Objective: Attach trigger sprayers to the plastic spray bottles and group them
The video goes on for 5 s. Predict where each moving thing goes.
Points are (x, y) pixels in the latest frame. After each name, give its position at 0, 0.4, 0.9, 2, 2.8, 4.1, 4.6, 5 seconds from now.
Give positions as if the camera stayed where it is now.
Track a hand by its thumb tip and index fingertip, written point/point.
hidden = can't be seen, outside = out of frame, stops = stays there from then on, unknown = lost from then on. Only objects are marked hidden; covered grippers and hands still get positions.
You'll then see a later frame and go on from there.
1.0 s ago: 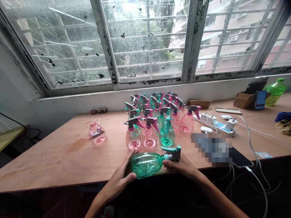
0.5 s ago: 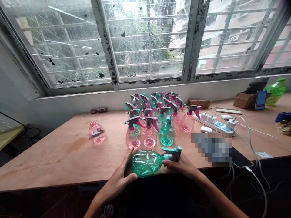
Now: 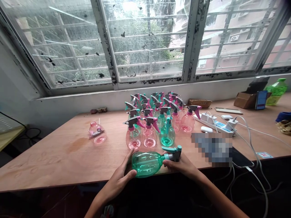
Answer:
left hand: (136, 170)/(133, 149) (138, 175)/(133, 149) (141, 183)/(135, 149) (139, 174)/(135, 150) (139, 174)/(136, 150) unknown

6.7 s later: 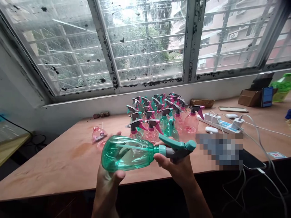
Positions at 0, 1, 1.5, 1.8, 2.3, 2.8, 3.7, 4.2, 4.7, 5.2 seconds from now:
green spray bottle with trigger sprayer: (139, 153) (141, 153) (143, 154) (146, 148) (143, 144) (142, 144) (144, 146) (144, 144) (145, 144) (147, 142)
left hand: (126, 166)/(112, 134) (130, 168)/(114, 138) (131, 173)/(113, 136) (139, 166)/(110, 136) (134, 160)/(108, 137) (128, 157)/(108, 140) (127, 157)/(114, 146) (131, 156)/(116, 139) (131, 153)/(119, 141) (133, 154)/(120, 141)
right hand: (153, 153)/(155, 147) (158, 158)/(161, 150) (157, 159)/(161, 150) (161, 150)/(162, 144) (158, 151)/(161, 145) (158, 146)/(158, 143) (157, 152)/(160, 146) (156, 153)/(159, 145) (157, 151)/(160, 143) (158, 150)/(163, 144)

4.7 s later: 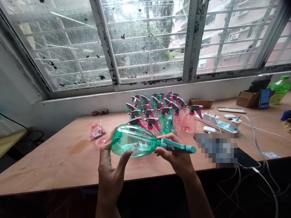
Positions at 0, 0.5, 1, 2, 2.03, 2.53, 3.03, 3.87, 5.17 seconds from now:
green spray bottle with trigger sprayer: (144, 142) (146, 140) (145, 138) (150, 141) (150, 139) (148, 140) (147, 146) (144, 142) (151, 141)
left hand: (129, 150)/(118, 138) (132, 152)/(118, 138) (130, 145)/(117, 136) (137, 151)/(122, 137) (136, 150)/(122, 138) (135, 152)/(119, 135) (123, 157)/(115, 147) unknown
right hand: (155, 149)/(159, 141) (157, 148)/(161, 141) (157, 148)/(160, 140) (164, 145)/(166, 139) (165, 145)/(166, 139) (163, 147)/(165, 142) (160, 154)/(164, 142) (157, 154)/(162, 142) (168, 144)/(170, 140)

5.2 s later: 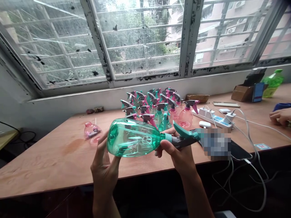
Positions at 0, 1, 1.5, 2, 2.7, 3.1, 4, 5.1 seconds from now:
green spray bottle with trigger sprayer: (143, 139) (137, 145) (136, 147) (143, 143) (140, 147) (139, 143) (138, 146) (138, 144)
left hand: (126, 148)/(113, 136) (124, 156)/(111, 132) (126, 163)/(106, 134) (132, 161)/(111, 132) (132, 165)/(108, 130) (134, 160)/(101, 131) (127, 164)/(99, 133) (130, 158)/(108, 131)
right hand: (160, 141)/(163, 137) (154, 144)/(155, 140) (155, 143)/(155, 141) (158, 144)/(160, 137) (156, 152)/(159, 141) (157, 147)/(158, 138) (158, 151)/(159, 141) (154, 152)/(157, 144)

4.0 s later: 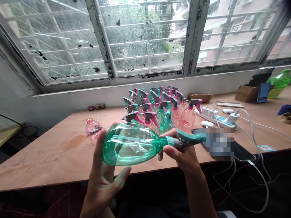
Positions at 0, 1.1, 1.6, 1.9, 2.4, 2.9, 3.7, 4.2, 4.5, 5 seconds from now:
green spray bottle with trigger sprayer: (141, 144) (140, 141) (141, 139) (139, 141) (140, 145) (139, 141) (145, 132) (144, 132) (143, 131) (141, 136)
left hand: (130, 161)/(101, 129) (133, 155)/(111, 127) (134, 159)/(106, 128) (130, 153)/(110, 129) (123, 154)/(110, 129) (121, 153)/(106, 132) (135, 150)/(116, 129) (131, 149)/(115, 132) (130, 143)/(117, 130) (121, 139)/(118, 128)
right hand: (161, 149)/(162, 139) (157, 150)/(160, 142) (158, 146)/(161, 139) (158, 149)/(160, 140) (160, 152)/(160, 141) (156, 150)/(159, 140) (159, 140)/(162, 134) (159, 140)/(162, 133) (159, 140)/(162, 133) (152, 145)/(158, 136)

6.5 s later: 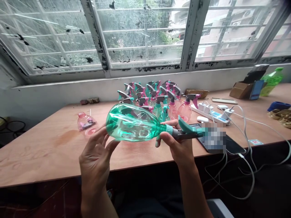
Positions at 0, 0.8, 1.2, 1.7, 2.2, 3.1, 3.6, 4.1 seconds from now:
green spray bottle with trigger sprayer: (143, 124) (139, 129) (139, 129) (140, 129) (141, 126) (140, 131) (141, 130) (138, 131)
left hand: (118, 138)/(109, 127) (135, 142)/(117, 122) (136, 144)/(113, 122) (127, 139)/(109, 128) (125, 138)/(113, 127) (125, 144)/(111, 129) (123, 141)/(108, 131) (117, 141)/(107, 131)
right hand: (159, 134)/(162, 127) (153, 142)/(159, 134) (156, 138)/(162, 133) (158, 138)/(162, 131) (158, 134)/(160, 128) (156, 137)/(159, 130) (156, 139)/(161, 133) (154, 138)/(158, 130)

